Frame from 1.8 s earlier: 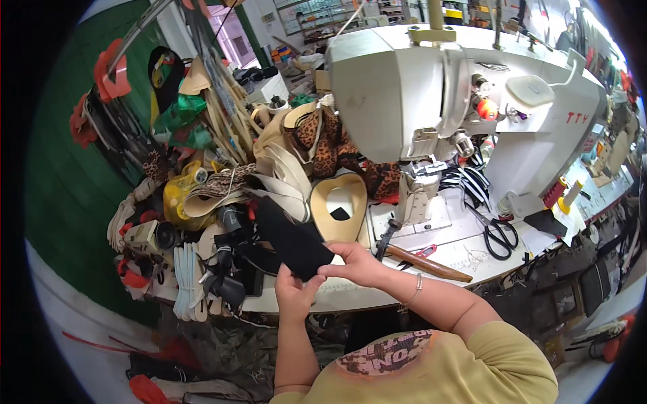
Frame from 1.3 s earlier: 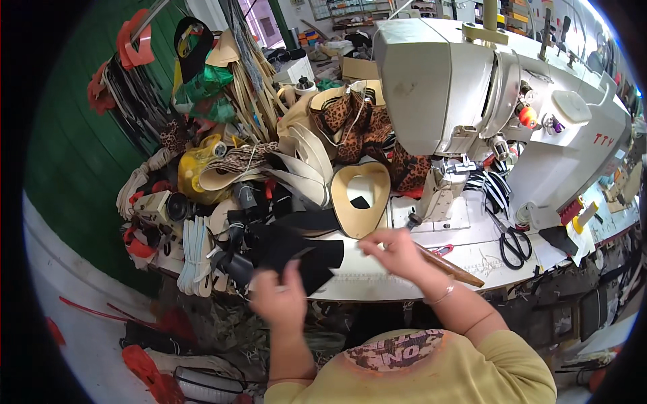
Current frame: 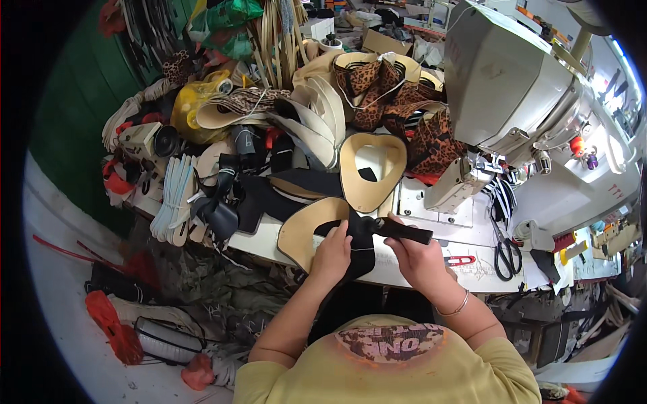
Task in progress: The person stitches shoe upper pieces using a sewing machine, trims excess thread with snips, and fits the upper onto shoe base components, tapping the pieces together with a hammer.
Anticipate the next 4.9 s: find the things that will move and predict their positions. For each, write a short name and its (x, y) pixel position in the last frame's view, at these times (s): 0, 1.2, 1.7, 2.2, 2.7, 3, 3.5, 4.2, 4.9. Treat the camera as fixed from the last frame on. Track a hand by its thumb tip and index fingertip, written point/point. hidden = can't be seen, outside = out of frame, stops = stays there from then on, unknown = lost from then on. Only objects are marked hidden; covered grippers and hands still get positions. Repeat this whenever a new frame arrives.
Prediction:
black shoe upper with tan lining: (323, 236) (315, 236) (322, 213) (376, 167) (372, 171) stops
black shoe upper with tan lining: (267, 200) (267, 200) (267, 200) (267, 200) (315, 224) (315, 227) (345, 212) (353, 217) (324, 254)
wooden-handled hammer: (414, 246) (394, 251) (460, 255) (460, 255) (467, 257) (472, 256) (472, 256) (472, 256) (471, 266)
left hand: (348, 238)/(344, 222) (349, 261)/(328, 230) (335, 222)/(327, 212) (365, 135)/(367, 136) (288, 216)/(273, 199) (296, 229)/(268, 200) (361, 256)/(357, 241) (352, 263)/(345, 247) (352, 245)/(343, 235)
right hand: (384, 245)/(390, 239) (358, 249)/(364, 239) (439, 243)/(438, 222) (437, 249)/(437, 230) (453, 245)/(452, 229) (353, 277)/(354, 241) (367, 248)/(366, 243) (360, 269)/(366, 266) (451, 257)/(440, 245)

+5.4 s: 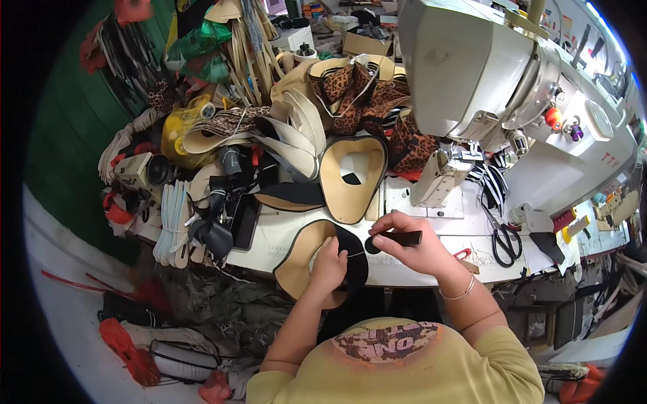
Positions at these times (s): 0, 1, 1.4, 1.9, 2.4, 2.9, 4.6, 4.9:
black shoe upper with tan lining: (319, 261) (312, 265) (312, 267) (307, 267) (353, 199) (386, 183) stops
black shoe upper with tan lining: (289, 196) (289, 196) (289, 196) (289, 196) (289, 196) (291, 196) (373, 262) (373, 262)
wooden-handled hammer: (425, 250) (398, 248) (383, 245) (370, 251) (488, 236) (472, 227) (516, 243) (516, 243)
left hand: (345, 250)/(338, 243) (348, 262)/(333, 231) (347, 269)/(330, 235) (343, 267)/(328, 237) (344, 183)/(324, 163) (289, 196)/(259, 195) outside (464, 15)/outside
right hand: (378, 238)/(378, 235) (345, 244)/(351, 242) (333, 246)/(337, 243) (319, 249)/(321, 245) (464, 205)/(471, 198) (462, 204)/(459, 189) unknown

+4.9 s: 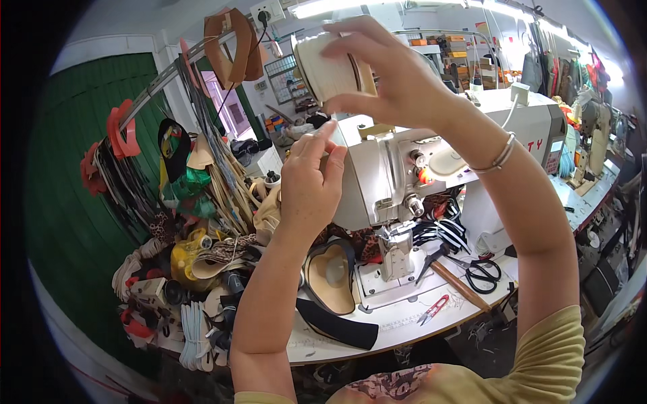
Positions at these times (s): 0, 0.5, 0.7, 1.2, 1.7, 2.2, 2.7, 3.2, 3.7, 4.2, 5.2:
large spool of white tape: (330, 69) (321, 66) (317, 69) (312, 72) (318, 69) (331, 64) (327, 63) (327, 67) (329, 67) (328, 66) hidden
left hand: (340, 149)/(337, 131) (352, 159)/(348, 134) (349, 162)/(342, 135) (362, 186)/(351, 151) (323, 161)/(300, 126) (325, 104)/(299, 83) (349, 130)/(346, 122) (354, 134)/(347, 124) (345, 136)/(339, 128) (284, 153)/(283, 148) (363, 349)/(343, 332)
right hand: (331, 87)/(333, 48) (331, 55)/(331, 37) (357, 43)/(357, 33) (344, 75)/(339, 64) (339, 82)/(322, 44) (332, 47)/(329, 30) (342, 23)/(346, 10) (322, 26)/(331, 17) (330, 34)/(346, 34) (334, 39)/(337, 32) (364, 347)/(355, 330)

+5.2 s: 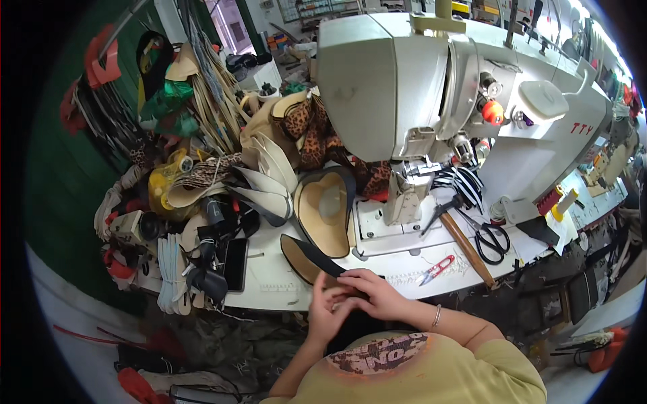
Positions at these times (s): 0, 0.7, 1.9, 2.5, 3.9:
black shoe upper with tan lining: (313, 263) (334, 263) (290, 275) (321, 286) (318, 287)
wooden-handled hammer: (460, 238) (460, 238) (460, 238) (453, 255) (402, 279)
left hand: (352, 298)/(332, 274) (357, 281)/(343, 278) (304, 290)/(294, 283) (349, 282)/(343, 273) (341, 284)/(341, 270)
right hand: (353, 297)/(346, 275) (376, 282)/(375, 250) (376, 268)/(381, 269) (428, 253)/(416, 229) (372, 289)/(376, 280)

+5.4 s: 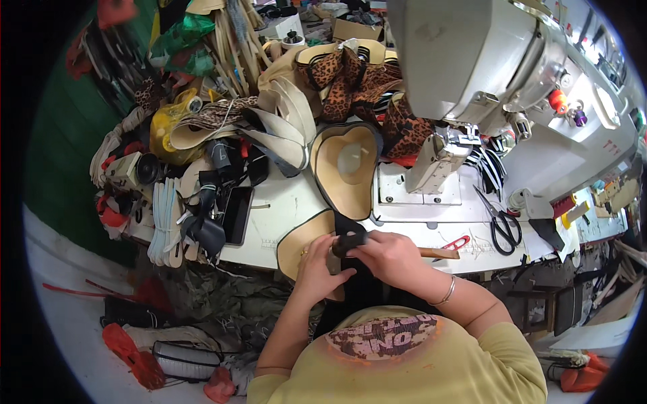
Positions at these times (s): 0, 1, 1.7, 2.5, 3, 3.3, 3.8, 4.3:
black shoe upper with tan lining: (319, 250) (324, 164) hidden hidden hidden hidden hidden hidden
wooden-handled hammer: (390, 248) (494, 214) stops
stack of black tan-lined shoe uppers: (344, 172) (344, 172) (334, 170) (421, 241) (466, 275) (485, 311) (503, 325) (477, 368)
stack of cream shoe uppers: (280, 129) (280, 129) (280, 129) (277, 132) (297, 115) (288, 108) (419, 264) (532, 311)
left hand: (352, 270)/(335, 237) (334, 132)/(339, 126) (340, 138)/(342, 127) (256, 153)/(260, 143) (299, 114)/(303, 118) (264, 104)/(281, 97) (386, 307)/(403, 299) (545, 295)/(539, 308)
right hand: (354, 255)/(363, 249) (458, 244)/(458, 236) (475, 242)/(478, 239) (485, 236)/(463, 223) (522, 306)/(506, 281) (523, 348)/(513, 326) (527, 352)/(523, 338) (489, 390)/(493, 379)

